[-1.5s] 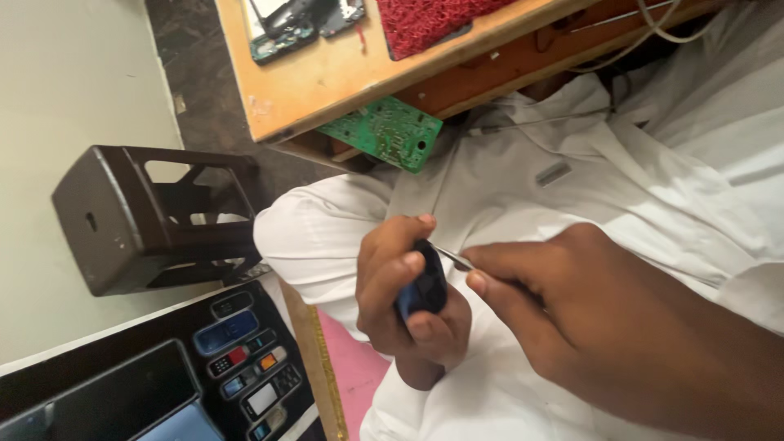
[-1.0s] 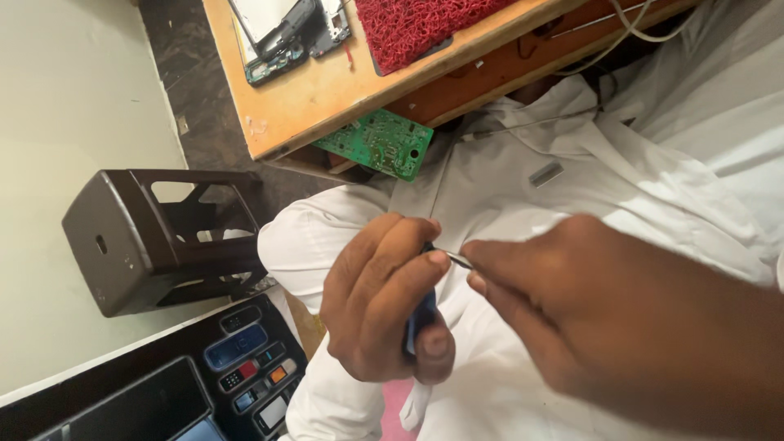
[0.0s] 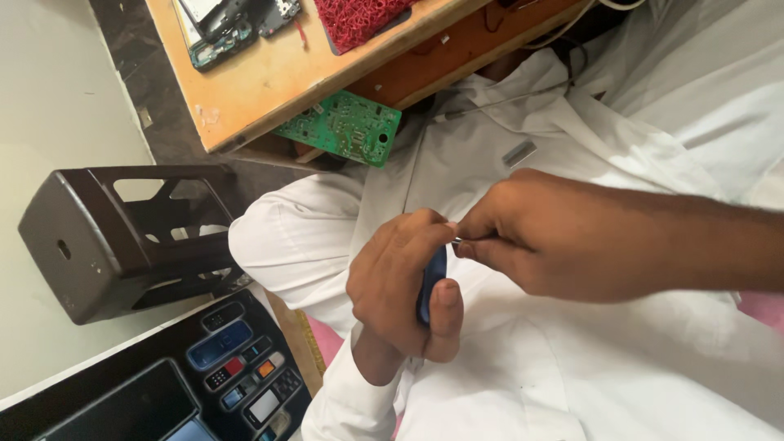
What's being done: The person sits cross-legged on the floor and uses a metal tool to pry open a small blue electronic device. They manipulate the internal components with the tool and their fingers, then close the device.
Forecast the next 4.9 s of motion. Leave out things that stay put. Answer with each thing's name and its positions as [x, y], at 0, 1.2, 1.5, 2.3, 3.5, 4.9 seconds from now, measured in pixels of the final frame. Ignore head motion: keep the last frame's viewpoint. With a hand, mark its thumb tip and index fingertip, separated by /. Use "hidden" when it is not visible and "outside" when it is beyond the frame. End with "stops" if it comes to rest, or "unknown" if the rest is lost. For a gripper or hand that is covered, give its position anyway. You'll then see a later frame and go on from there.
blue earbud charging case: [431, 279] [405, 262] [401, 258] [388, 239] [405, 232] [414, 270]
metal tweezers: [459, 243] [452, 240] [450, 236] [466, 221] [545, 163] [527, 257]
left hand: [450, 270]/[443, 225] [384, 270]/[409, 219] [367, 265]/[402, 219] [341, 234]/[388, 196] [371, 203]/[413, 188] [378, 228]/[427, 223]
right hand: [459, 259]/[481, 278] [465, 263]/[482, 267] [465, 263]/[473, 262] [461, 247]/[469, 246] [765, 83]/[572, 194] [532, 310]/[520, 313]

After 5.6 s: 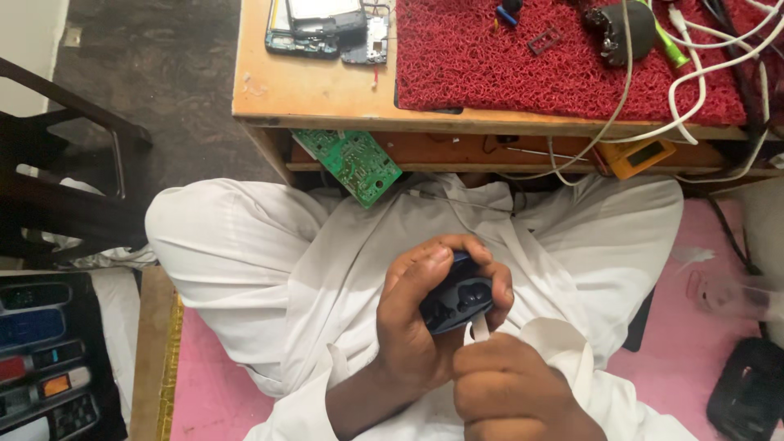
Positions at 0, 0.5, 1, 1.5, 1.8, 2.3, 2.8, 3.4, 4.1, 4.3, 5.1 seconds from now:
blue earbud charging case: [457, 298] [471, 305] [455, 290] [457, 282] [458, 284] [430, 285] [434, 285] [446, 276] [447, 269] [450, 273] [465, 276]
metal tweezers: [481, 331] [498, 343] [490, 320] [505, 318] [506, 321] [508, 310] [519, 300] [509, 283] [483, 292] [504, 275] [501, 315]
left hand: [435, 255]/[481, 261] [449, 260]/[497, 266] [435, 246]/[479, 252] [436, 235]/[485, 241] [435, 234]/[489, 242] [404, 234]/[459, 239] [419, 243]/[463, 249] [428, 239]/[467, 240] [425, 227]/[463, 228] [430, 232]/[470, 233] [439, 230]/[491, 233]
right hand: [499, 382]/[473, 378] [488, 424]/[498, 428] [495, 395]/[508, 386] [539, 413]/[580, 406] [598, 422]/[598, 400] [568, 402]/[572, 387] [751, 367]/[642, 354] [758, 281]/[629, 314] [759, 395]/[622, 359] [770, 322]/[626, 331] [479, 397]/[542, 407]

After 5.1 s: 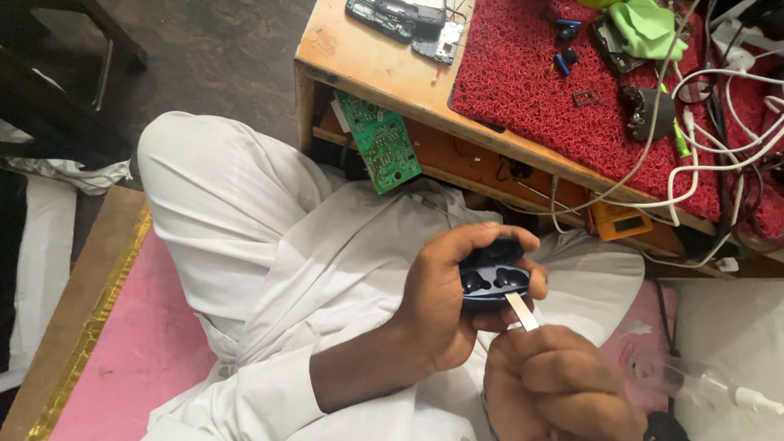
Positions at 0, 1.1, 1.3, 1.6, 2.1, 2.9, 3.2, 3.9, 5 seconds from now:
blue earbud charging case: [494, 276] [497, 273] [496, 273] [494, 272] [493, 269] [482, 268] [463, 259] [482, 269] [468, 270]
metal tweezers: [526, 317] [530, 306] [528, 303] [525, 305] [520, 299] [504, 290] [557, 286] [525, 278] [527, 268]
left hand: [484, 226]/[527, 243] [482, 227]/[529, 241] [483, 224]/[528, 239] [478, 223]/[524, 238] [474, 223]/[518, 237] [463, 219]/[509, 231] [445, 212]/[493, 221] [480, 230]/[516, 241] [461, 219]/[507, 246]
right hand: [489, 389]/[548, 407] [543, 433]/[552, 419] [544, 424]/[552, 412] [532, 433]/[540, 416] [514, 425]/[525, 405] [471, 322]/[483, 363] [638, 312]/[610, 354] [729, 255]/[635, 325] [740, 238]/[653, 292]

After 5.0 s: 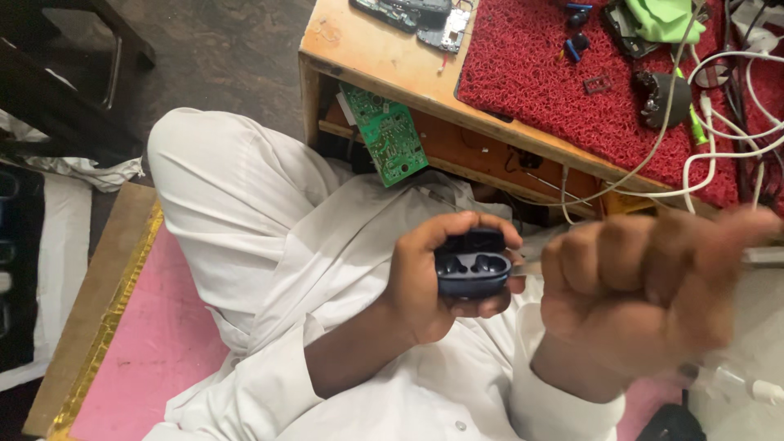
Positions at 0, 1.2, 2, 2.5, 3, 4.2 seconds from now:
blue earbud charging case: [472, 266] [471, 264] [460, 259] hidden hidden [422, 295]
metal tweezers: [533, 263] [567, 280] [483, 235] hidden hidden [490, 323]
left hand: [465, 213]/[512, 241] [450, 219]/[508, 245] [459, 268]/[473, 221] [423, 240]/[432, 237] [421, 238]/[424, 243] [412, 288]/[453, 259]
right hand: [761, 233]/[664, 290] outside/[688, 330] [441, 317]/[469, 250] [420, 264]/[414, 244] [435, 273]/[436, 237] [456, 338]/[480, 295]

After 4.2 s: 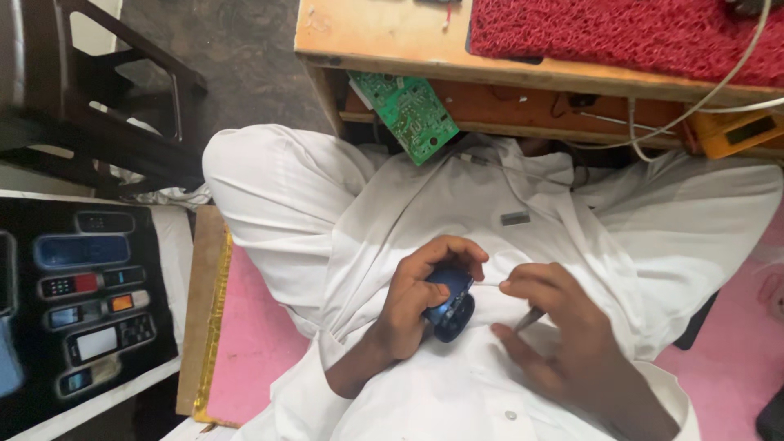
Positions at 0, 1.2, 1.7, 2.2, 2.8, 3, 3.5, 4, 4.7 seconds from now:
blue earbud charging case: [448, 303] [469, 313] [470, 311] [469, 317] [462, 322] [471, 333] [475, 344] [477, 352] [471, 366]
metal tweezers: [529, 320] [526, 311] [523, 303] [530, 312] [487, 318] [525, 310] [523, 326] [599, 334] [562, 316]
left hand: [436, 298]/[478, 261] [461, 314]/[489, 270] [462, 304]/[484, 272] [459, 309]/[481, 296] [469, 340]/[470, 282] [475, 358]/[486, 303] [481, 366]/[499, 321] [483, 373]/[498, 327] [476, 386]/[490, 351]
right hand: [499, 337]/[512, 293] [465, 370]/[510, 293] [465, 383]/[504, 291] [461, 375]/[504, 298] [473, 385]/[476, 308] [529, 328]/[517, 294] [532, 337]/[538, 314] [549, 356]/[528, 328] [540, 373]/[507, 343]

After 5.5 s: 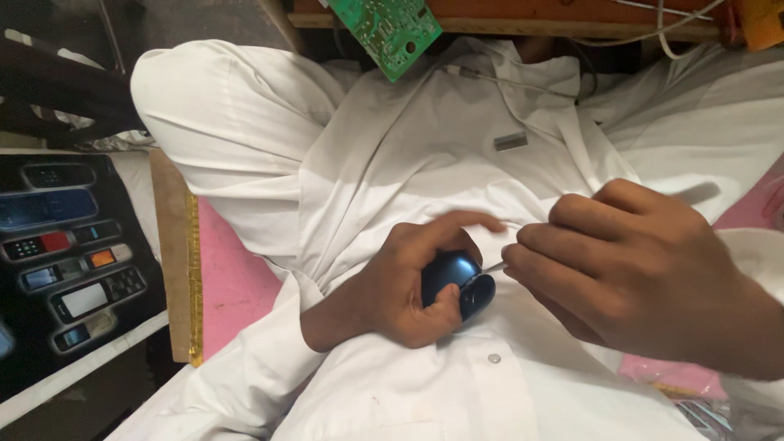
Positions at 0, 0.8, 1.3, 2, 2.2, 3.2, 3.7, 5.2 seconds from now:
blue earbud charging case: [456, 283] [454, 275] [466, 308] [472, 317] [470, 318] [482, 251] [473, 246] [476, 301]
metal tweezers: [588, 232] [597, 258] [577, 233] [555, 244] [554, 250] [527, 228] [519, 226] [513, 281]
left hand: [443, 295]/[491, 227] [450, 288]/[471, 208] [454, 324]/[497, 253] [457, 324]/[498, 257] [455, 324]/[501, 258] [476, 245]/[500, 220] [471, 226]/[493, 220] [498, 258]/[496, 276]
right hand: [533, 278]/[517, 251] [526, 269]/[512, 243] [523, 298]/[515, 280] [520, 311]/[506, 309] [516, 313]/[505, 311] [548, 248]/[544, 223] [564, 251]/[521, 208] [596, 328]/[529, 261]

